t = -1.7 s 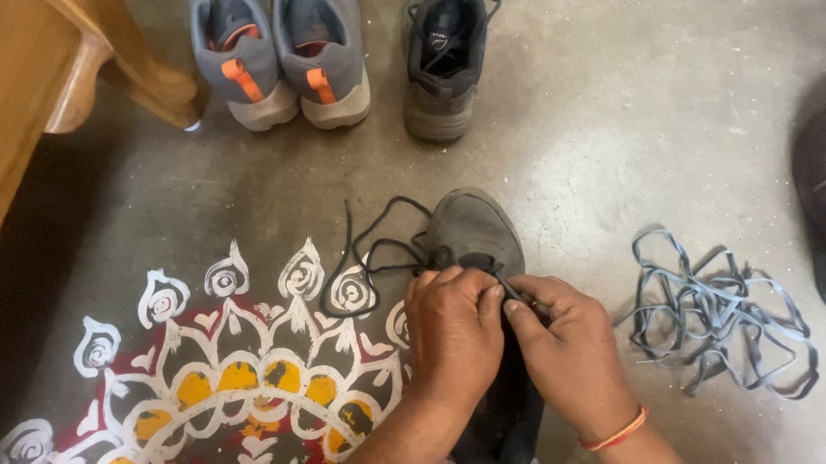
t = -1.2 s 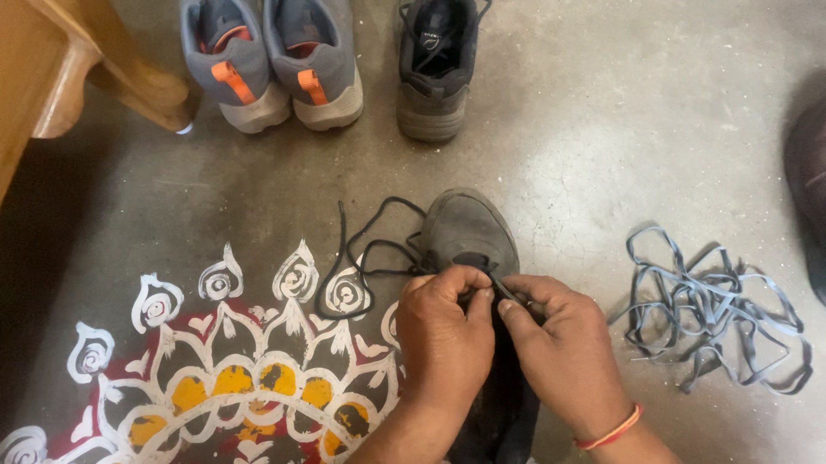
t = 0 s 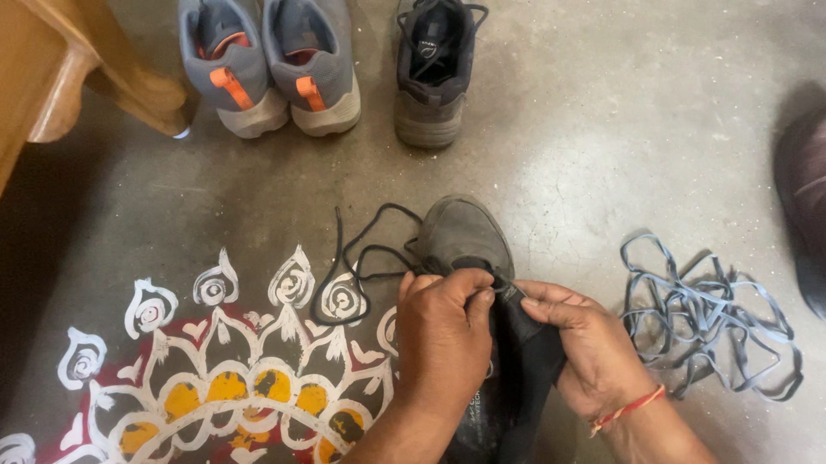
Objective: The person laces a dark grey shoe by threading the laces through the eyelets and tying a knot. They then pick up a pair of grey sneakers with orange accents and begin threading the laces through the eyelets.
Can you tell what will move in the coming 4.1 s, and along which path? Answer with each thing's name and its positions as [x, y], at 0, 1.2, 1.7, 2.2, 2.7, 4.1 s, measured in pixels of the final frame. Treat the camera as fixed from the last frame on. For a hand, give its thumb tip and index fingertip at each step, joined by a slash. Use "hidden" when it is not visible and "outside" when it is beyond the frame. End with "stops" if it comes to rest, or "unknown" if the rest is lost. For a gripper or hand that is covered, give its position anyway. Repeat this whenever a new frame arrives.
left hand: [489, 292]/[490, 281] [486, 293]/[481, 284] [477, 292]/[469, 285] [474, 298]/[463, 291] [480, 297]/[466, 292] [484, 297]/[481, 301]
right hand: [528, 302]/[507, 290] [519, 306]/[500, 291] [507, 314]/[493, 295] [498, 321]/[491, 294] [500, 323]/[493, 294] [496, 320]/[488, 303]

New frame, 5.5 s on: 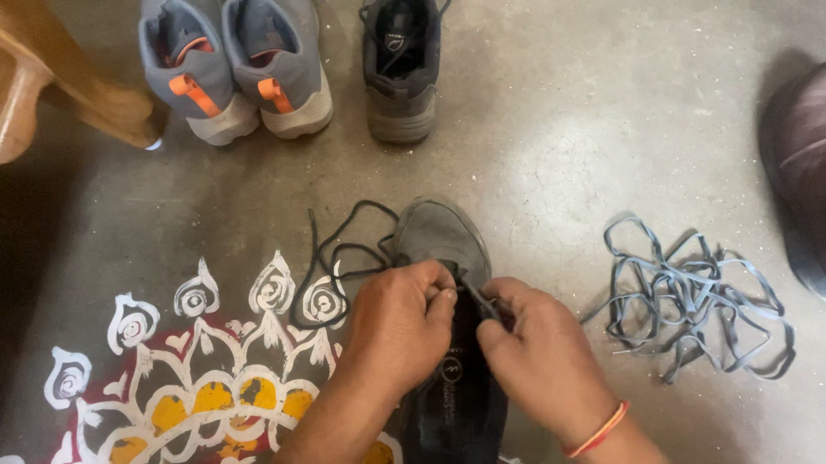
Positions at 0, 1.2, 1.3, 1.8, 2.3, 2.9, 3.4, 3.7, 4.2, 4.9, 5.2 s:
dark grey shoe: [460, 331] [454, 332] [454, 332] [454, 332] [454, 332] [454, 332] [460, 336] [469, 338] [474, 330] [479, 331] [480, 327]
black shoelace: [346, 258] [338, 257] [340, 260] [339, 261] [336, 261] [337, 261] [333, 268] [331, 274] [334, 270] stops
left hand: [450, 292]/[448, 287] [456, 271]/[458, 260] [472, 278]/[474, 271] [471, 288]/[473, 284] [474, 287]/[473, 280] [467, 283]/[466, 285] [452, 272]/[452, 274] [474, 288]/[473, 294] [474, 285]/[468, 291] [469, 290]/[465, 296] [470, 294]/[459, 302]
right hand: [478, 321]/[475, 296] [507, 282]/[491, 260] [497, 279]/[476, 277] [494, 288]/[479, 298] [498, 286]/[483, 286] [489, 289]/[481, 299] [489, 302]/[489, 284] [482, 300]/[488, 295] [494, 293]/[501, 287] [498, 299]/[489, 291] [493, 300]/[483, 292]

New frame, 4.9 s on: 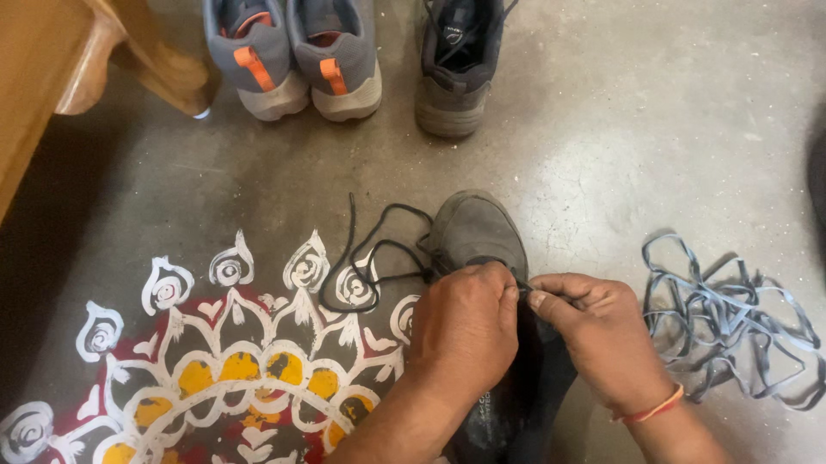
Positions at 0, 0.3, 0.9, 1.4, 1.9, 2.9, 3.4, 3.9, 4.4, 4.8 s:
black shoelace: [378, 254] [378, 251] [380, 250] [382, 248] [382, 249] [389, 245] stops
left hand: [513, 288]/[507, 294] [513, 292]/[499, 300] [509, 293]/[501, 305] [514, 287]/[507, 300] [511, 289]/[504, 304] [510, 291]/[505, 298] [504, 287]/[500, 292] [499, 298]/[497, 295] [502, 290]/[498, 289] [505, 293]/[505, 289]
right hand: [535, 300]/[524, 292] [530, 301]/[519, 292] [527, 305]/[513, 297] [527, 300]/[512, 292] [528, 309]/[512, 293] [525, 305]/[529, 309] [522, 310]/[523, 303] stops

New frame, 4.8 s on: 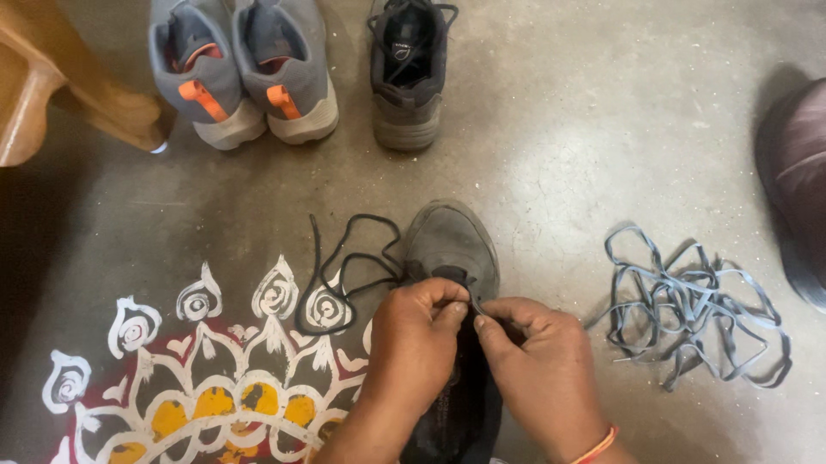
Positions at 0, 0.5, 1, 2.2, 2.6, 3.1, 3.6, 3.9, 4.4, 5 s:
black shoelace: [350, 264] [350, 263] [347, 263] [495, 293] [510, 277] [515, 284] [515, 275] [475, 282] [496, 284] [514, 239]
left hand: [462, 303]/[463, 298] [461, 298]/[457, 281] [465, 304]/[462, 259] [449, 317]/[466, 266] [465, 321]/[438, 241] [437, 301]/[391, 254] [410, 267]/[406, 246] [411, 301]/[415, 273] [492, 299]/[487, 302] [448, 246]/[434, 209]
right hand: [482, 320]/[480, 310] [487, 325]/[483, 317] [504, 294]/[493, 293] [500, 312]/[497, 289] [520, 299]/[527, 246] [528, 288]/[527, 286] [564, 261]/[571, 234] [486, 307]/[479, 295] [471, 316]/[463, 298] [553, 255]/[536, 259]

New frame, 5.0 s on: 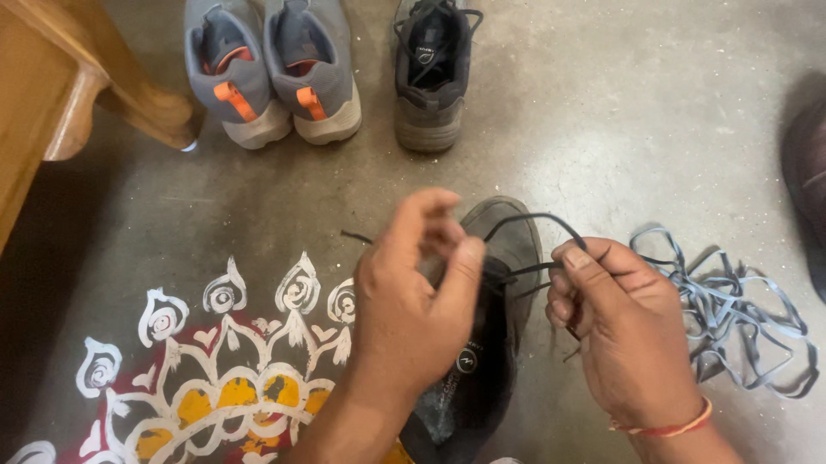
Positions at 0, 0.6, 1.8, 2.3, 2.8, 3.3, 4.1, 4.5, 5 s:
black shoelace: [536, 238] [524, 231] [503, 274] [505, 275] [486, 269] [494, 283] [499, 300] stops
left hand: [471, 242]/[458, 207] [400, 232]/[385, 222] [497, 286]/[498, 254] [496, 282]/[498, 271] [473, 274]/[473, 262] [479, 285]/[478, 279] [484, 299]/[481, 298] [495, 307]/[489, 307] [498, 308]/[488, 311]
right hand: [574, 255]/[557, 259] [642, 226]/[632, 242] [527, 288]/[506, 274] [530, 285]/[522, 280] [488, 323]/[518, 303] [510, 317]/[508, 320] [528, 323]/[516, 314] [522, 323]/[505, 313] [520, 323]/[507, 311]

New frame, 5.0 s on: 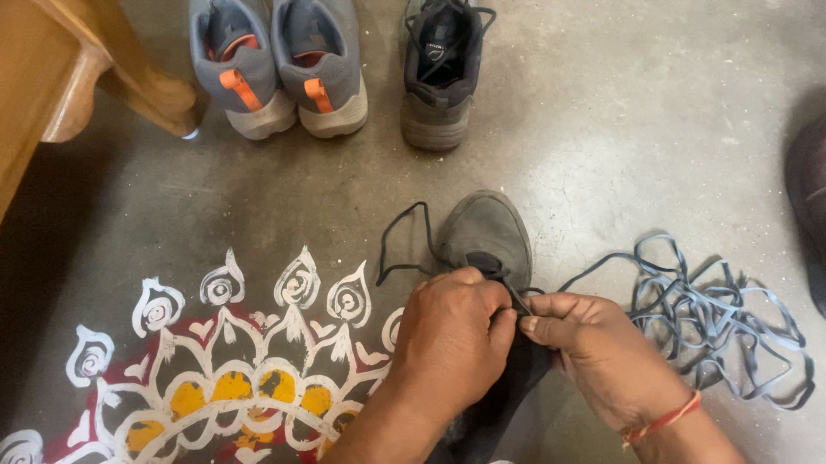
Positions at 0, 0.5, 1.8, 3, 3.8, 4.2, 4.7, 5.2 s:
dark grey shoe: [497, 326] [488, 325] [486, 325] [484, 325] stops
black shoelace: [516, 296] [521, 292] [538, 285] [531, 290] [559, 267] [586, 271] [573, 245] [567, 232]
left hand: [513, 310]/[502, 312] [509, 307]/[499, 314] [476, 315]/[452, 209] [475, 308]/[450, 217] [455, 284]/[450, 221] [497, 287]/[500, 227] [465, 243]/[462, 210] [451, 232]/[458, 221]
right hand: [530, 325]/[518, 313] [526, 330]/[511, 308] [566, 295]/[560, 289] [539, 318]/[531, 299] [575, 268]/[580, 265] [651, 237]/[637, 210] [678, 225]/[658, 225] [660, 231]/[646, 218]

